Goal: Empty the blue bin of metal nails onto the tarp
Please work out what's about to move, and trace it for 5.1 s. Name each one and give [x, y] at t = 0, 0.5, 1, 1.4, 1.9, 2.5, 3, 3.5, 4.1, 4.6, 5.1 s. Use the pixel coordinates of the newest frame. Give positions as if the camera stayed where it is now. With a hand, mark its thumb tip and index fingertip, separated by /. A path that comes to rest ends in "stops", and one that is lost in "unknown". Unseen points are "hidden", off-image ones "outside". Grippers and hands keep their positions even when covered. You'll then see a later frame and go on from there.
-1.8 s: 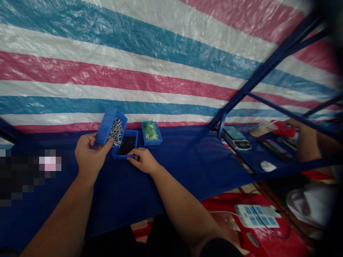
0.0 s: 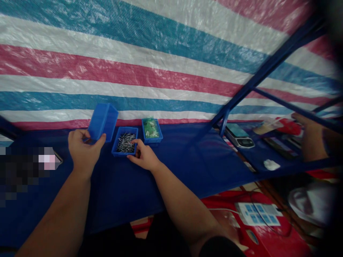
blue plastic bin: [103, 122] [98, 135] [97, 136] [96, 136] [92, 137] [92, 137] [92, 137] [92, 137] [92, 137] [92, 137] [89, 138]
left hand: [103, 135]/[89, 138] [87, 134]/[77, 136] [85, 137]/[79, 136] [96, 137]/[91, 136] [124, 154]/[122, 153] [127, 153]/[130, 146] [130, 154]/[132, 144] [124, 147]/[128, 144] [118, 145]/[121, 144] [123, 146]/[126, 144] [123, 147]/[122, 141]
right hand: [129, 158]/[130, 144] [128, 157]/[130, 142] [129, 157]/[130, 145] [129, 156]/[132, 148] [129, 157]/[130, 142] [130, 155]/[132, 139] [131, 156]/[131, 143] [129, 156]/[134, 137] [130, 152]/[139, 139] [138, 145]/[143, 142] [140, 144]/[143, 147]

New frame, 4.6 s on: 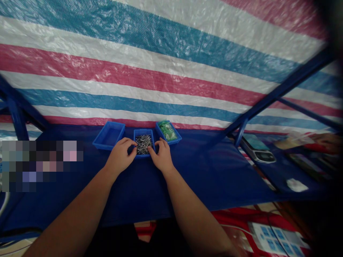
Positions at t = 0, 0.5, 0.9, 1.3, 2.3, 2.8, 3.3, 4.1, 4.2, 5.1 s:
pile of metal nails: [143, 144] [143, 145] [144, 144] [147, 147] [141, 147] hidden hidden [137, 166] [138, 165] [139, 164]
left hand: [136, 147]/[139, 145] [135, 148]/[135, 142] [139, 150]/[135, 140] [144, 154]/[142, 139] [143, 147]/[137, 133] [137, 140]/[142, 135] [135, 139]/[143, 137] [138, 141]/[145, 140] [138, 141]/[145, 139] [141, 144]/[146, 141]
right hand: [149, 147]/[154, 145] [152, 146]/[154, 150] [152, 146]/[156, 150] [156, 142]/[158, 142] [152, 145]/[154, 140] [144, 151]/[148, 137] [138, 164]/[147, 134] [141, 159]/[143, 144] [141, 160]/[143, 144] [145, 160]/[145, 143]

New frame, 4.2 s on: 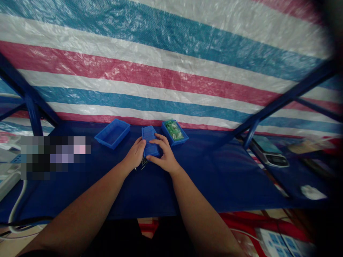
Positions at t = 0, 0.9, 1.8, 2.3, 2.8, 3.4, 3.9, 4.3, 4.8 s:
blue plastic bin: [151, 141] [154, 142] [160, 138] [161, 138] [161, 138] [166, 135] [188, 131] [202, 132] [204, 140]
pile of metal nails: [143, 163] [145, 161] [145, 154] [146, 154] [146, 154] [146, 152] stops
left hand: [144, 139]/[151, 138] [147, 142]/[152, 139] [147, 143]/[149, 139] [148, 144]/[150, 140] [148, 144]/[150, 140] [146, 142]/[148, 139] [139, 138]/[141, 133] stops
right hand: [147, 157]/[149, 142] [150, 158]/[151, 141] [157, 154]/[160, 137] [158, 152]/[162, 136] [156, 154]/[163, 135] [158, 152]/[169, 133] [199, 145]/[205, 130] [222, 140]/[213, 129] [219, 141]/[215, 140]

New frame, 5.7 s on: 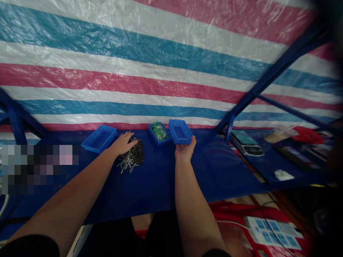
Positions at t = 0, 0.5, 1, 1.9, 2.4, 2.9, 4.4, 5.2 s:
blue plastic bin: [99, 139] [99, 139] [99, 139] [99, 139] [99, 139] [99, 139] [111, 134] [116, 134]
blue plastic bin: [181, 132] [175, 130] [168, 130] [157, 129] [136, 129] [134, 134] stops
blue bin of green pieces: [159, 133] [159, 133] [159, 133] [159, 133] [159, 133] [159, 133] [157, 131] [151, 133]
pile of metal nails: [131, 155] [133, 158] [134, 163] [134, 167] stops
left hand: [137, 141]/[135, 134] [142, 150]/[142, 142] [146, 154]/[148, 142] [146, 157]/[149, 146] [133, 145]/[127, 130] [130, 145]/[128, 142] [118, 144]/[115, 138] [125, 145]/[121, 143]
right hand: [193, 136]/[189, 133] [189, 133]/[184, 131] [183, 132]/[179, 132] [160, 140]/[169, 138] [139, 142]/[144, 138] [141, 145]/[143, 133] [158, 140]/[162, 139] [152, 143]/[156, 142]

